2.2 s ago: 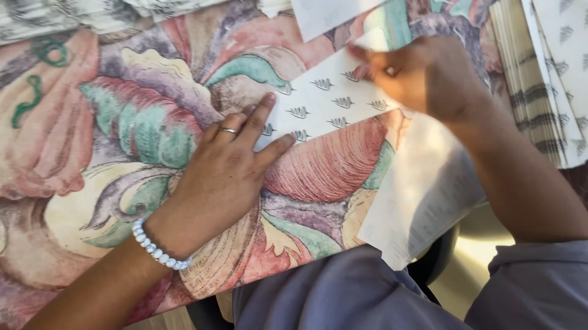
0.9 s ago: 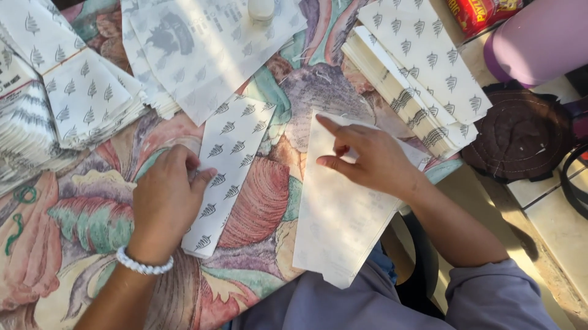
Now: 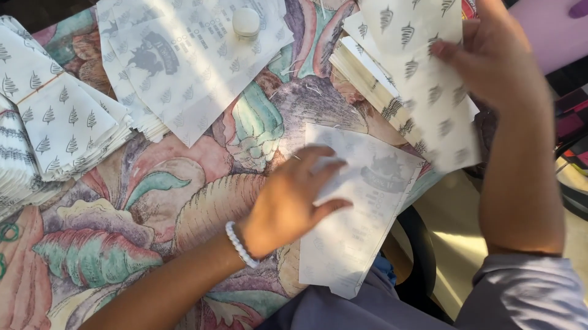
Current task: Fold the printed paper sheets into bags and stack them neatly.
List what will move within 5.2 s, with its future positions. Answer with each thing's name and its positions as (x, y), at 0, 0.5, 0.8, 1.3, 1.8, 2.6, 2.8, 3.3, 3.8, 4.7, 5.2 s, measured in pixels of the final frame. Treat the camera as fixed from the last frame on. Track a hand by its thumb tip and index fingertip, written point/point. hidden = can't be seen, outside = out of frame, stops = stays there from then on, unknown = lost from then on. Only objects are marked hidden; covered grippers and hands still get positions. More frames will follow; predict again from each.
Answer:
folded leaf-print paper bag: (424, 78) (405, 85) stops
white printed paper sheet: (354, 202) (313, 173) (310, 171) (294, 192) (292, 182) stops
white printed paper sheet: (193, 60) (193, 60) (193, 60) (193, 60) (196, 45) (194, 23) (184, 69) (126, 123) (139, 157) (122, 166) (138, 153)
left hand: (355, 203)/(343, 162) (282, 205)/(272, 154) (312, 254)/(328, 222) (242, 257)/(254, 227) (208, 154)/(210, 142) (157, 65)/(153, 81) (93, 65)/(127, 72) (102, 148)/(97, 185) (87, 187)/(85, 165) (60, 195)/(55, 188) (66, 197)/(78, 216)
right hand: (436, 47)/(443, 4) (342, 158)/(330, 114) (341, 156)/(333, 116) (250, 109)/(235, 92) (243, 43)/(235, 39) (227, 48)/(223, 16) (246, 68)/(225, 51) (242, 30)/(220, 11) (231, 98)/(222, 15) (239, 98)/(242, 88) (239, 102)/(235, 50)

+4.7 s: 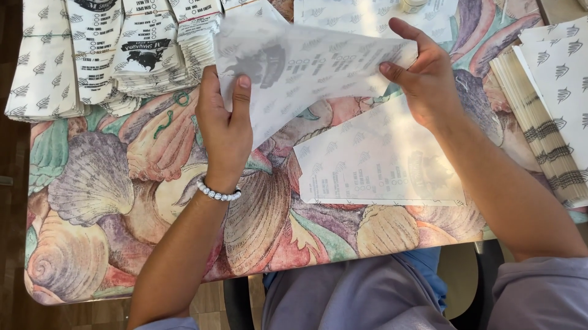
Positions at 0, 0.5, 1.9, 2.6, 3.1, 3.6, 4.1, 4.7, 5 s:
white printed paper sheet: (299, 69) (308, 67) (315, 62) (313, 63) (308, 64) (305, 95) (289, 105) (345, 151) (347, 161)
left hand: (243, 76)/(236, 72) (241, 81)/(237, 100) (246, 79)/(248, 84) (246, 80)/(247, 82) (236, 78)/(239, 82) (249, 102)/(251, 97) (253, 116)/(255, 107) (263, 155)/(235, 88) (292, 123)/(295, 108)
right hand: (380, 66)/(385, 59) (378, 70)/(392, 27) (377, 68)/(376, 46) (378, 68)/(388, 49) (377, 72)/(374, 65) (415, 101)/(472, 17) (349, 66)/(345, 69) (349, 92)/(348, 90) (330, 113)/(330, 110)

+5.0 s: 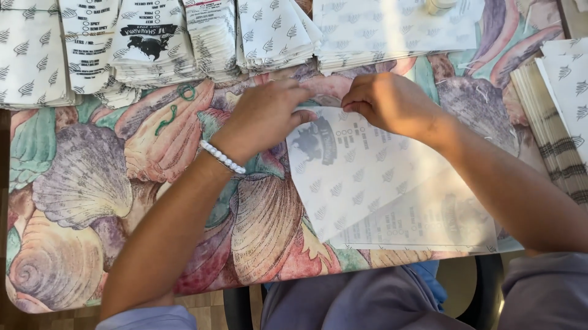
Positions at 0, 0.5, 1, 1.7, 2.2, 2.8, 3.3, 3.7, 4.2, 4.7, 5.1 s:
left hand: (310, 118)/(313, 101) (306, 106)/(305, 112) (302, 110)/(303, 113) (309, 126)/(308, 128) (289, 126)/(300, 124) (299, 120)/(302, 114) (295, 118)/(295, 118) (299, 120)/(295, 124) (323, 129)/(328, 111) (318, 147)/(327, 115) (325, 145)/(333, 107)
right hand: (349, 108)/(349, 105) (355, 112)/(354, 110) (359, 112)/(354, 111) (359, 128)/(344, 123) (354, 122)/(335, 122) (363, 116)/(331, 119) (363, 118)/(330, 122) (364, 119)/(329, 122) (352, 117)/(346, 125) (415, 106)/(399, 104) (423, 119)/(390, 103)

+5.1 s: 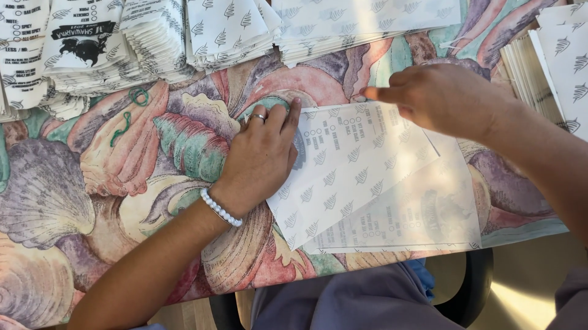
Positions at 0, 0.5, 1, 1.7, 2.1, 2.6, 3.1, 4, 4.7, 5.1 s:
white printed paper sheet: (340, 160) (345, 160) (345, 159) (344, 163) (339, 162) (331, 165) (333, 172) (337, 157) (470, 104) (405, 195)
left hand: (293, 142)/(297, 100) (295, 146)/(309, 105) (297, 146)/(313, 106) (296, 142)/(322, 107) (292, 138)/(316, 105) (291, 138)/(307, 110) (299, 141)/(311, 116) (350, 113)/(332, 111) (328, 139)/(343, 119) (308, 146)/(304, 130)
right hand: (401, 107)/(364, 90) (409, 108)/(351, 99) (410, 108)/(356, 101) (412, 110)/(374, 101) (445, 117)/(421, 102) (359, 121)/(352, 109) (338, 128)/(328, 121) (474, 109)/(495, 71) (555, 144)/(581, 86) (438, 153)/(415, 131)

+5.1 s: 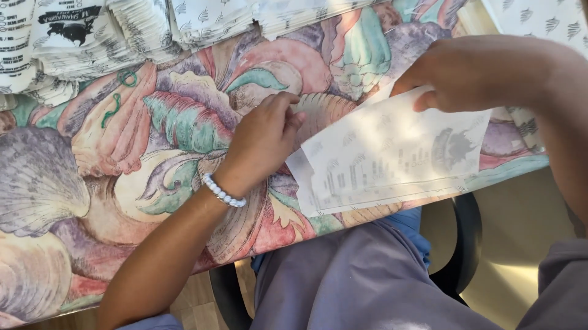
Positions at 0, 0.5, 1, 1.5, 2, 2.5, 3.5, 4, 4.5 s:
white printed paper sheet: (386, 192) (386, 192) (386, 192) (391, 159) (386, 126) (351, 37) (332, 46) (331, 52) (328, 50)
white printed paper sheet: (395, 151) (379, 159) (380, 151) (390, 159) (383, 125) (352, 37) (337, 51) (335, 58) (332, 58)
left hand: (302, 114)/(296, 103) (334, 150)/(314, 130) (326, 155)/(324, 124) (339, 174)/(332, 146) (338, 147)/(344, 125) (256, 67)/(261, 61) (247, 59)/(248, 38) (246, 66)/(244, 45) (244, 67)/(242, 44)
right hand: (418, 105)/(396, 93) (386, 120)/(363, 120) (422, 86)/(428, 28) (419, 127)/(443, 86) (421, 110)/(436, 43) (402, 31)/outside (395, 42)/(402, 0) (383, 53)/(386, 7) (384, 63)/(388, 6)

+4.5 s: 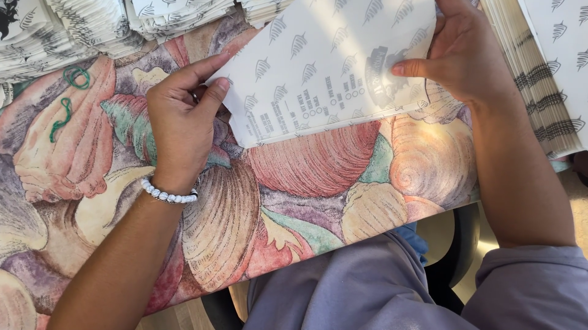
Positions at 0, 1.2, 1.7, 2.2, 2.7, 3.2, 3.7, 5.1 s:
white printed paper sheet: (331, 75) (321, 84) (322, 88) (320, 90) (318, 93) (324, 83) (320, 89) (330, 94)
white printed paper sheet: (331, 71) (322, 79) (322, 83) (321, 85) (320, 87) (325, 77) (322, 84) (331, 89)
left hand: (227, 81)/(224, 54) (227, 87)/(224, 64) (229, 89)/(227, 68) (226, 92)/(228, 71) (224, 94)/(225, 57) (231, 89)/(235, 67) (229, 91)/(230, 58) (232, 97)/(236, 77)
right hand: (389, 76)/(398, 8) (391, 113)/(388, 103) (393, 120)/(387, 120) (420, 104)/(401, 114) (401, 115)/(406, 61) (380, 51)/(389, 2) (375, 57)/(384, 12) (385, 78)/(390, 29)

